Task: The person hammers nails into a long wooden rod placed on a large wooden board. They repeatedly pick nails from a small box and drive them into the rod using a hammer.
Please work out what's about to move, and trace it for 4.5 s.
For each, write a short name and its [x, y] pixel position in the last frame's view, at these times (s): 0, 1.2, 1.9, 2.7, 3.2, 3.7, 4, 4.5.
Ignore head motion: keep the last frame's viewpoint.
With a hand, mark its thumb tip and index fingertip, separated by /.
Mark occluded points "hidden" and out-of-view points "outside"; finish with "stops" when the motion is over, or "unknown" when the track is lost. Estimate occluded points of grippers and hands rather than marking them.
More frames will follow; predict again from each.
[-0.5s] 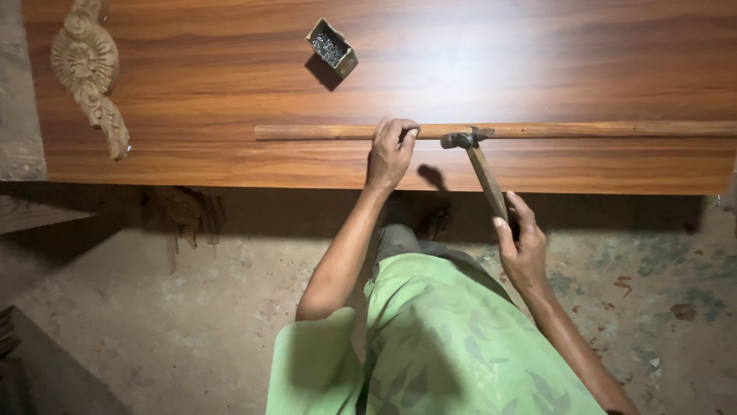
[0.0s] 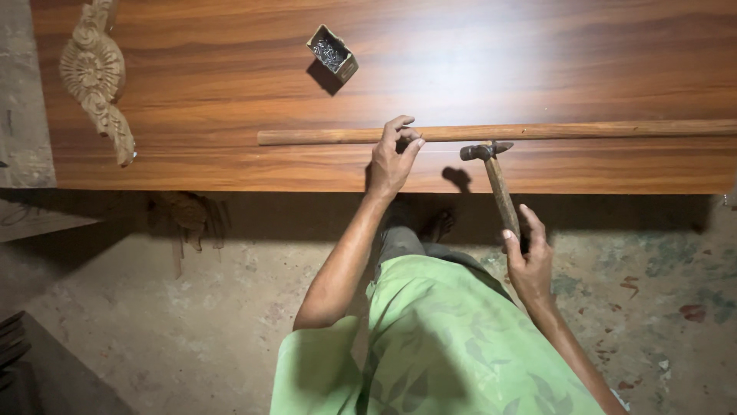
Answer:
wooden-handled hammer: [501, 194] [496, 184] [479, 173] [474, 162] [485, 164] [499, 174] [506, 173] [517, 177]
left hand: [422, 141]/[410, 119] [417, 129]/[418, 126] [413, 132]/[417, 125] [408, 128]/[411, 112] [395, 120]/[399, 101] [366, 61]/[351, 41] [363, 57]/[354, 51] [369, 60]/[361, 55]
right hand: [508, 232]/[523, 206] [504, 225]/[516, 199] [492, 213]/[481, 171] [495, 201]/[488, 163] [499, 207]/[501, 177] [505, 211]/[518, 189] [510, 210]/[523, 188] [516, 215]/[532, 193]

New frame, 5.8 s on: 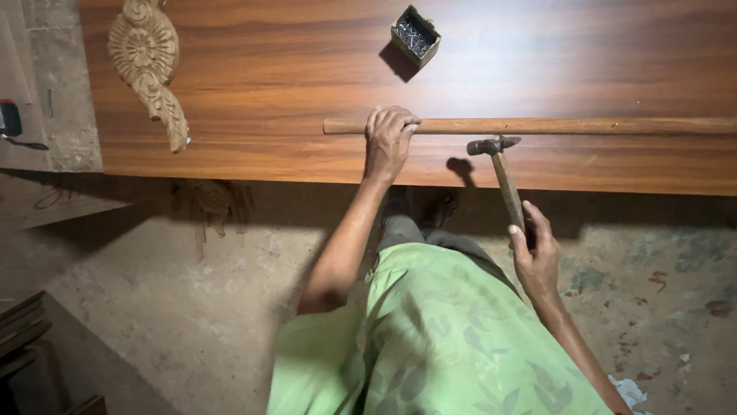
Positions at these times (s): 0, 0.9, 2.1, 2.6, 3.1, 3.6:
wooden-handled hammer: [509, 190] [478, 171] [528, 227] [562, 240] [590, 160] [561, 137]
small metal nail: [418, 123] [410, 131] [506, 126] stops
left hand: [414, 127]/[416, 122] [410, 130]/[414, 124] [387, 148]/[386, 128] [471, 101]/[467, 74] [472, 87]/[468, 74] [468, 78]/[463, 67]
right hand: [513, 228]/[525, 204] [494, 210]/[482, 170] [528, 259]/[542, 240] [552, 272]/[572, 260] [552, 190]/[577, 190] [529, 171]/[570, 166]

